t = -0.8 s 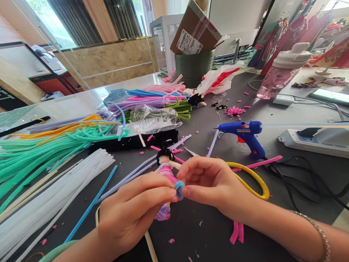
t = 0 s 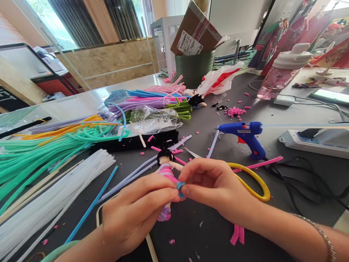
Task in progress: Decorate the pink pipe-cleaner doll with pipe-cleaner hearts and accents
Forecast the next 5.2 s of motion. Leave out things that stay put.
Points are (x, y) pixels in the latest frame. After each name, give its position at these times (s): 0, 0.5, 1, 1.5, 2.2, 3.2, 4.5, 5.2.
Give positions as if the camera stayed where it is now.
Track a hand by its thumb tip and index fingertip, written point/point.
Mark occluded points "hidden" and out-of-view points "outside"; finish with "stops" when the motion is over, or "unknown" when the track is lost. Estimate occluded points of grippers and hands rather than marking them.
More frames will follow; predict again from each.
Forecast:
small blue pipe-cleaner heart: (181, 190) (182, 188) (178, 184) (177, 183) (178, 187) (179, 190) (180, 191) (182, 179)
left hand: (164, 194)/(177, 198) (165, 195)/(179, 201) (163, 188)/(176, 194) (169, 188)/(177, 194) (168, 193)/(175, 199) (164, 195)/(175, 200) (170, 187)/(177, 203) (187, 187)/(179, 176)
right hand: (177, 194)/(182, 185) (175, 202)/(181, 188) (181, 189)/(181, 181) (181, 194)/(181, 194) (183, 192)/(181, 194) (187, 193)/(182, 201) (186, 192)/(179, 193) (188, 181)/(183, 182)

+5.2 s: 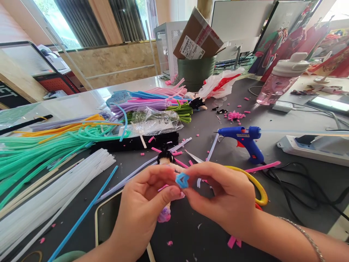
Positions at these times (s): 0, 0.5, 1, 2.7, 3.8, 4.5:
small blue pipe-cleaner heart: (182, 180) (185, 179) (189, 185) (170, 179) (172, 181) (172, 182)
blue hot glue gun: (244, 138) (244, 138) (244, 138) hidden (241, 168) (242, 170)
left hand: (187, 188)/(180, 177) (194, 185)/(190, 179) (196, 186)/(187, 186) (176, 176)/(175, 185) (175, 180)/(174, 181) (176, 181)/(175, 182)
right hand: (188, 182)/(184, 183) (189, 183)/(195, 192) (193, 190)/(194, 205) unknown

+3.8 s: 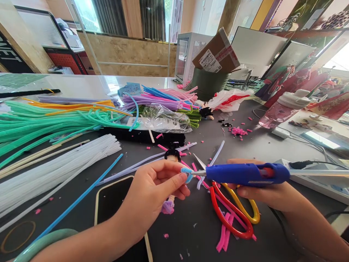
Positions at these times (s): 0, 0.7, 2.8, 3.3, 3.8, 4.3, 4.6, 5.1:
small blue pipe-cleaner heart: (187, 175) (188, 175) (191, 176) (191, 178) (191, 180) (196, 187) (199, 194) (199, 195)
blue hot glue gun: (250, 175) (252, 176) (260, 164) (253, 145) (251, 145) (259, 148) stops
left hand: (191, 174)/(189, 175) (192, 175)/(190, 176) (195, 176)/(192, 176) (197, 179)/(190, 177) (197, 183)/(191, 181) (201, 187)/(196, 185) (209, 203)/(201, 197) (206, 203)/(201, 197)
right hand: (231, 194)/(232, 191) (230, 192)/(237, 193) (238, 165)/(239, 164) (237, 146)/(242, 152) (237, 154)/(248, 159) (227, 198)/(229, 189) (207, 193)/(203, 195) (208, 195)/(205, 200)

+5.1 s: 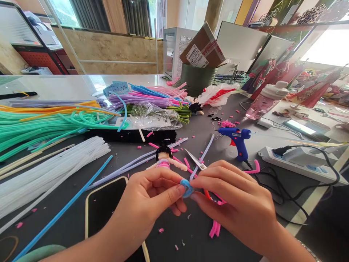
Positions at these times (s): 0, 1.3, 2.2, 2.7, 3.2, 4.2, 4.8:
small blue pipe-cleaner heart: (187, 188) (187, 188) (189, 182) (186, 185) (186, 194) (188, 201) (196, 217)
left hand: (193, 194)/(188, 189) (192, 189)/(191, 187) (188, 185)/(186, 173) (186, 194)/(190, 188) (186, 200)/(196, 195) (186, 210)/(193, 205) (194, 222)/(203, 216)
right hand: (195, 186)/(192, 191) (196, 188)/(193, 195) (202, 180)/(197, 193) (199, 183)/(193, 194) (199, 194)/(194, 204) (202, 207)/(202, 203) (206, 217)/(201, 220)

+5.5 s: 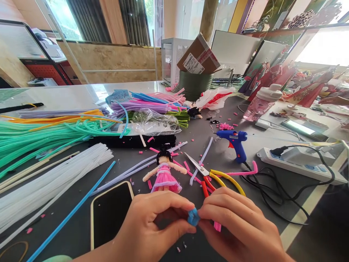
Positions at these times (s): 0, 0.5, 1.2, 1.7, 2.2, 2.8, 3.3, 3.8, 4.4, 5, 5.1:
small blue pipe-cleaner heart: (193, 217) (194, 216) (194, 218) (195, 219) (194, 215) (194, 214) (195, 236) (192, 229) stops
short pink pipe-cleaner piece: (187, 166) (187, 166) (187, 166) (187, 166) (187, 166) (187, 166) (187, 166) (188, 179) (191, 201) (190, 215) (190, 216)
left hand: (195, 226)/(199, 216) (195, 226)/(197, 212) (198, 233)/(198, 216) (199, 234)/(197, 218) (198, 230)/(195, 210) (193, 226)/(197, 207) (184, 238)/(188, 251) unknown
right hand: (203, 214)/(199, 221) (206, 212)/(198, 218) (209, 226)/(200, 226) (213, 231)/(199, 226) (217, 226)/(209, 225) (207, 216)/(202, 228) (211, 181)/(210, 186) (192, 165)/(192, 172) (203, 199)/(194, 204) (209, 207)/(193, 218) (206, 213)/(193, 223)

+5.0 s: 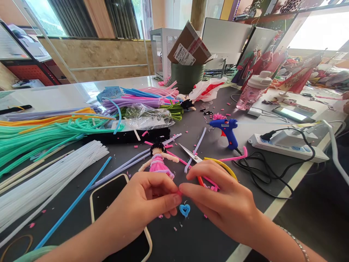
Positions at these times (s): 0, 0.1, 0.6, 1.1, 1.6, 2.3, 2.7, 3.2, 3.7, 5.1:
short pink pipe-cleaner piece: (179, 194) (179, 195) (181, 196) (181, 197) (181, 194) (182, 192) (184, 195) (185, 185) (185, 188) (183, 191)
left hand: (189, 204)/(181, 203) (190, 208)/(181, 204) (193, 201)/(184, 208) (193, 204)/(184, 209) (195, 197)/(185, 204) (185, 193)/(181, 201) (202, 201)/(188, 208) (194, 187)/(183, 191) (195, 192)/(183, 196) (194, 198)/(185, 204)
right hand: (197, 186)/(182, 196) (193, 191)/(182, 201) (194, 197)/(186, 209) (196, 201)/(187, 211) (193, 195)/(183, 204) (193, 188)/(185, 197) (191, 190)/(184, 200) (193, 185)/(188, 191) (192, 191)/(186, 200) (188, 193)/(185, 202)

